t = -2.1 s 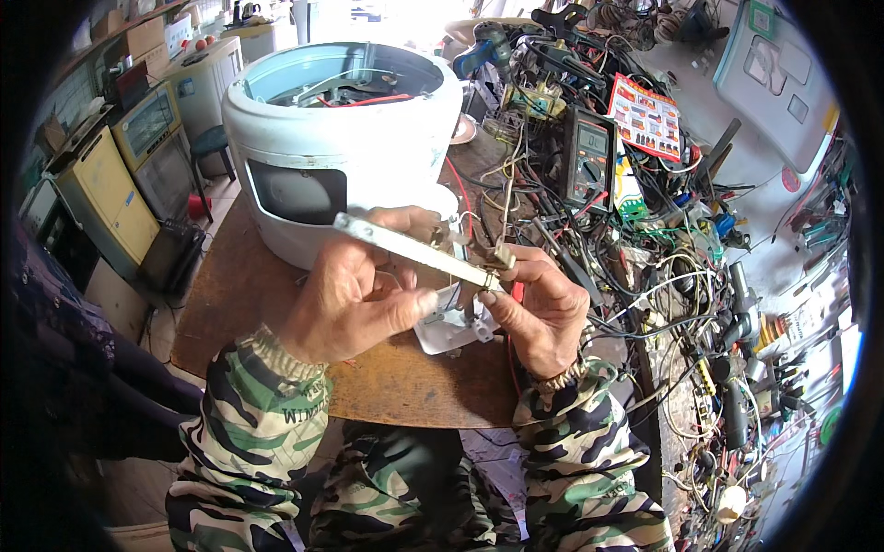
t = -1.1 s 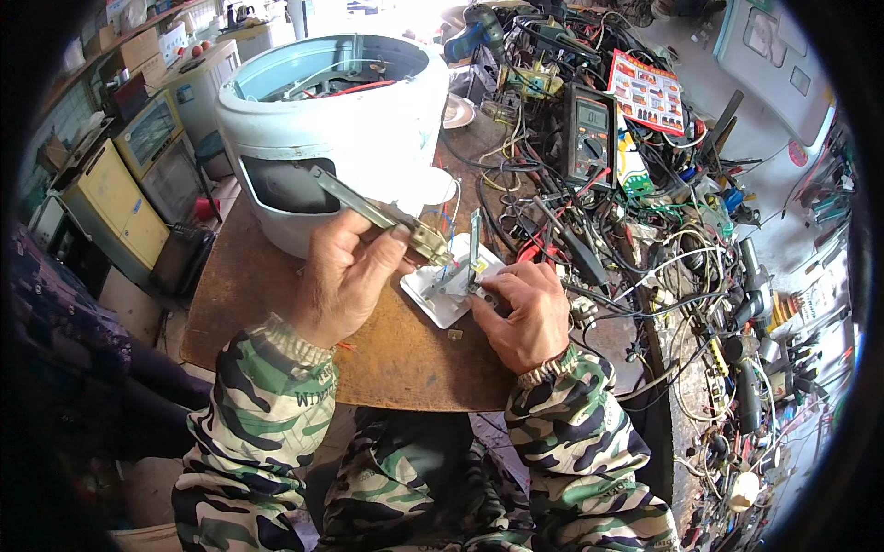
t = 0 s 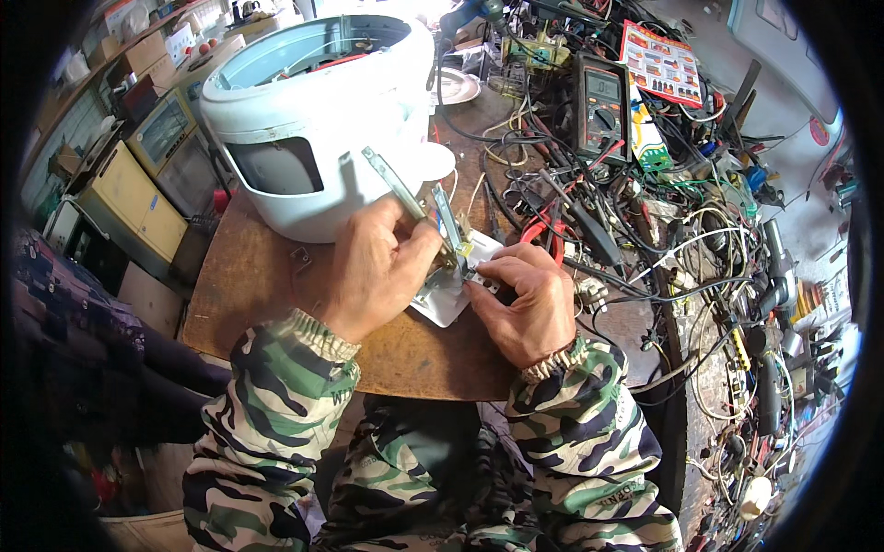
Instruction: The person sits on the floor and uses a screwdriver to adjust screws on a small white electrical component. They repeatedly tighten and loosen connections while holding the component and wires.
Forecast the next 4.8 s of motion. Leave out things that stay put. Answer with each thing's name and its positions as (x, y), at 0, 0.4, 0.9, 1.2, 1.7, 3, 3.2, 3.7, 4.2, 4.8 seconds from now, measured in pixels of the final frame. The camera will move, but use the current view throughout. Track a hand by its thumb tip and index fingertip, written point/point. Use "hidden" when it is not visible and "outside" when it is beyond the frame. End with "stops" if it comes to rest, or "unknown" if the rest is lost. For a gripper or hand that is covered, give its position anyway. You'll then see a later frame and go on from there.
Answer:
tarnished brass switch lever: (412, 207) (415, 211) (397, 218) (402, 215) (403, 213) (401, 209) (402, 210) (398, 206) (396, 208) (374, 204)
white plastic switch panel with wires: (450, 287) (447, 292) (443, 282) (442, 284) (443, 287) (451, 282) (452, 282) (451, 281) (449, 280) (477, 258)
silver metal switch lever: (452, 235) (464, 250) (432, 246) (438, 241) (451, 243) (454, 249) (455, 249) (452, 247) (452, 248) (476, 190)
left hand: (423, 227)/(423, 234) (429, 228)/(423, 240) (421, 232)/(420, 235) (431, 228)/(428, 235) (430, 227)/(429, 234) (422, 243)/(430, 230) (423, 243)/(431, 231) (420, 237)/(428, 234) (420, 241)/(429, 224) (393, 216)/(404, 211)
right hand: (475, 287)/(483, 271) (473, 293)/(478, 270) (465, 295)/(476, 280) (471, 294)/(476, 272) (468, 294)/(477, 274) (473, 278)/(485, 256) (474, 277)/(486, 256) (474, 277)/(486, 254) (474, 277)/(485, 252) (505, 248)/(517, 235)

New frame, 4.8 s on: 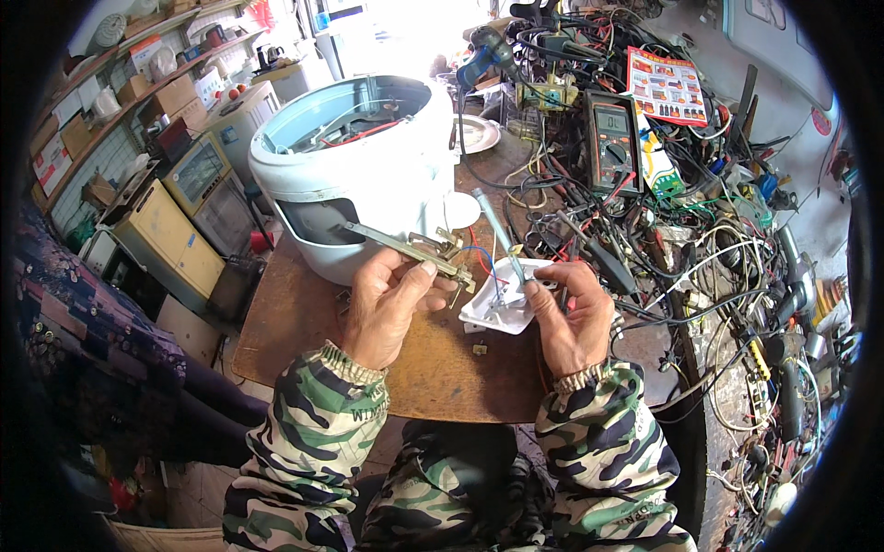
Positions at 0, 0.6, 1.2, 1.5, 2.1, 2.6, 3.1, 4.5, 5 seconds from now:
tarnished brass switch lever: (412, 253) (415, 255) (418, 257) (416, 256) (394, 276) (389, 291) (405, 304) hidden hidden
white plastic switch panel with wires: (504, 297) (503, 296) (499, 297) (497, 295) (494, 295) (494, 296) (495, 295) (494, 297) (477, 279)
silver metal switch lever: (500, 236) (507, 237) (502, 251) (500, 250) (497, 245) (495, 240) (516, 256) (504, 228) (467, 237)
left hand: (429, 263)/(438, 257) (434, 268)/(444, 258) (435, 270)/(446, 261) (421, 262)/(441, 258) (392, 279)/(411, 274) (390, 294)/(394, 315) (406, 301)/(410, 320) (483, 338)/(490, 274) (462, 300)/(463, 261)
right hand: (528, 287)/(539, 274) (528, 283)/(537, 275) (525, 293)/(531, 283) (524, 293)/(531, 281) (527, 295)/(532, 277) (527, 293)/(530, 282) (534, 296)/(540, 284) (527, 285)/(534, 273) (564, 264)/(573, 237)

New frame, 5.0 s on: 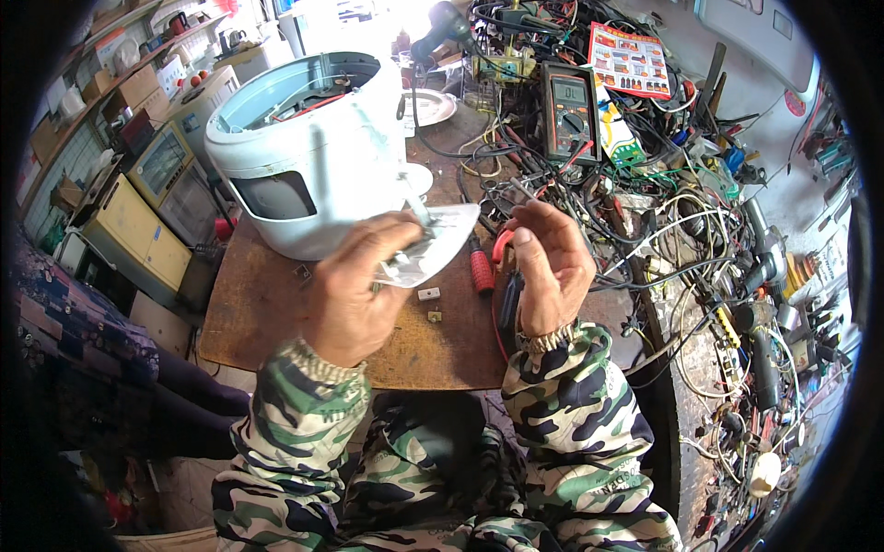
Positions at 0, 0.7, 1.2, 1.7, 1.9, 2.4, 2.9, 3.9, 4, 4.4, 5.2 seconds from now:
white plastic switch panel with wires: (427, 246) (303, 330) (337, 342) (335, 343) (338, 342) (326, 353) (361, 365) (400, 334) (399, 334) (396, 335) (405, 338)
silver metal switch lever: (416, 204) (283, 283) (343, 291) (353, 310) (358, 314) (331, 329) (377, 340) (435, 299) (434, 300) (432, 300) (444, 304)
red-handled screwdriver: (479, 265) (479, 265) (488, 258) (536, 226) (571, 205) (488, 251) (450, 286) (414, 244) (410, 246) (378, 264) (357, 254)
left hand: (414, 268)/(411, 228) (296, 353)/(294, 322) (357, 375)/(322, 331) (343, 362)/(313, 305) (349, 364)/(324, 311) (340, 376)/(313, 326) (371, 387)/(347, 335) (411, 351)/(389, 299) (411, 350)/(388, 298) (409, 352)/(389, 295) (413, 356)/(399, 301)
right hand: (516, 229)/(525, 202) (492, 265)/(503, 261) (483, 265)/(513, 261) (533, 224)/(553, 225) (569, 198)/(582, 180) (499, 225)/(519, 185) (443, 278)/(459, 248) (407, 231)/(419, 198) (403, 236)/(416, 200) (356, 223)/(378, 229) (338, 184)/(381, 231)

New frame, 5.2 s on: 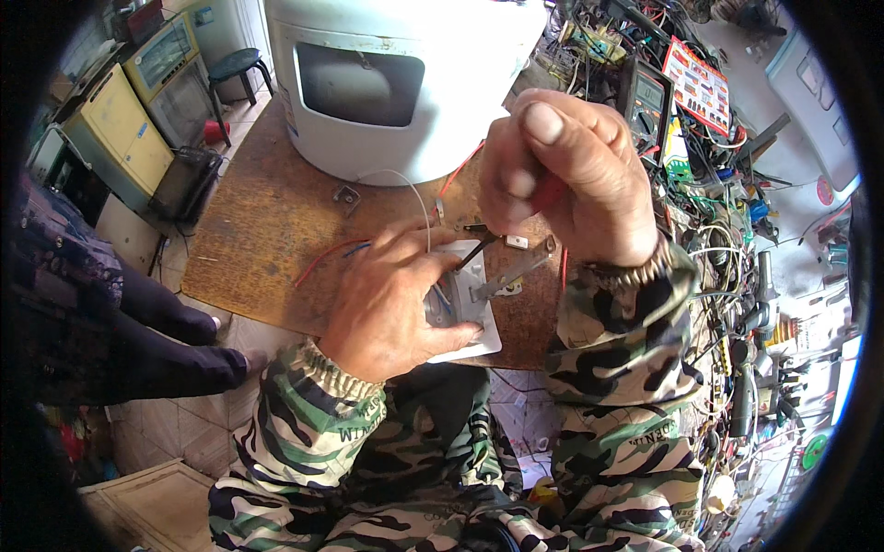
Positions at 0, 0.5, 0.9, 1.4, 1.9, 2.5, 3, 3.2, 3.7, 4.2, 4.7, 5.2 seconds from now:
white plastic switch panel with wires: (460, 301) (455, 297) (450, 294) (456, 294) (463, 295) (462, 292) (462, 289) (459, 288) (460, 293) (461, 290) (455, 288) (454, 283)
silver metal switch lever: (515, 270) (495, 266) (494, 260) (506, 257) (504, 264) (508, 257) (498, 252) (493, 255) (489, 261) (498, 249) (494, 275) (499, 249)
red-handled screwdriver: (532, 204) (510, 194) (499, 188) (503, 210) (523, 198) (521, 200) (516, 174) (509, 187) (512, 190) (530, 180) (697, 250) (623, 309)
left hand: (465, 323)/(462, 257) (458, 315)/(448, 257) (465, 314)/(448, 258) (463, 314)/(445, 257) (466, 311)/(450, 254) (465, 313)/(449, 255) (470, 305)/(444, 249) (465, 305)/(439, 250) (471, 303)/(445, 251) (450, 260)/(445, 246) (435, 249)/(434, 215) (460, 326)/(448, 241)
right hand: (535, 102)/(541, 180) (500, 209)/(527, 191) (505, 204)/(517, 186) (506, 185)/(518, 171) (509, 200)/(523, 188) (516, 177)/(528, 161) (508, 182)/(517, 154) (490, 189)/(511, 166) (513, 195)/(506, 168) (527, 188)/(516, 155) (692, 257)/(700, 186) (612, 320)/(630, 282)

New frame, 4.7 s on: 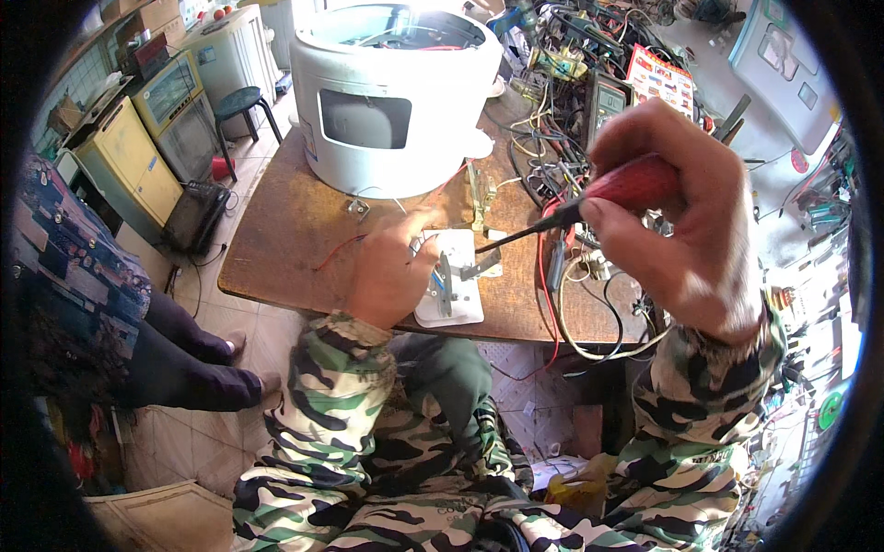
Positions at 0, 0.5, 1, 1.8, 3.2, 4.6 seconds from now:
silver metal switch lever: (479, 266) (481, 243) (485, 240) (488, 247) (487, 259) (484, 260)
red-handled screwdriver: (608, 195) (571, 257) (538, 250) (522, 245) (526, 249) (527, 236)
left hand: (429, 247)/(426, 220) (454, 310)/(439, 240) (453, 306)/(436, 246) (458, 304)/(441, 245) stops
right hand: (604, 200)/(601, 150) (565, 269)/(572, 235) (526, 253)/(536, 228) (501, 252)/(523, 229) (517, 244)/(527, 223) (523, 246)/(510, 201)

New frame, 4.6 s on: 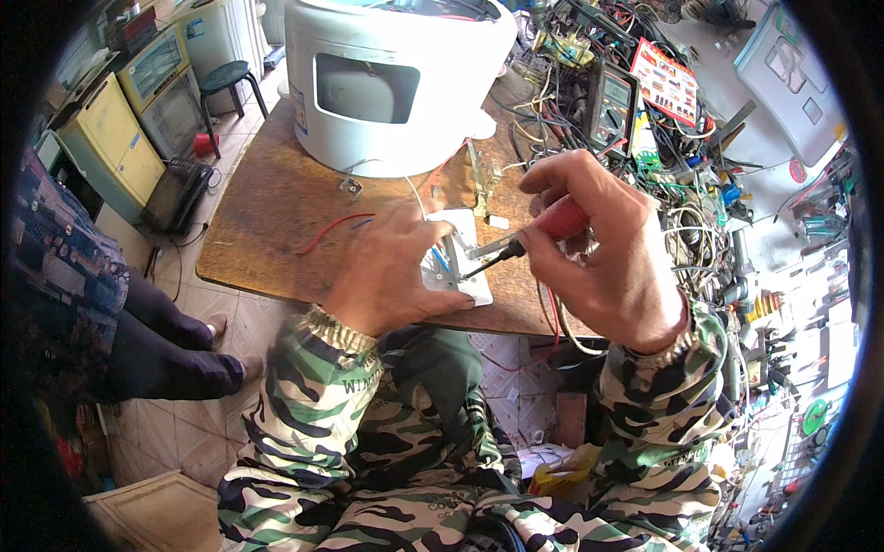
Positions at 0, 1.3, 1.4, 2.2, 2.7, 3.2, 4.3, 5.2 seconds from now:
silver metal switch lever: (490, 248) (507, 223) (511, 217) (536, 168) (539, 169) (541, 176) (626, 185) (557, 173)
red-handled screwdriver: (547, 228) (561, 193) stops
white plastic lever button: hidden hidden hidden (485, 192) (481, 188) (480, 182) (449, 175) (434, 174)
left hand: (460, 291)/(446, 226) (459, 298)/(453, 222) (458, 296)/(451, 217) (455, 240)/(425, 168) (481, 208)/(475, 160) (489, 208)/(483, 162) (451, 198)/(449, 149) (440, 199)/(441, 154)
right hand: (542, 238)/(532, 189) (508, 226)/(501, 225) (514, 216)/(509, 219) (557, 153)/(539, 162) (558, 156)/(541, 163) (538, 160)/(526, 167) (630, 168)/(609, 172) (549, 168)/(555, 157)

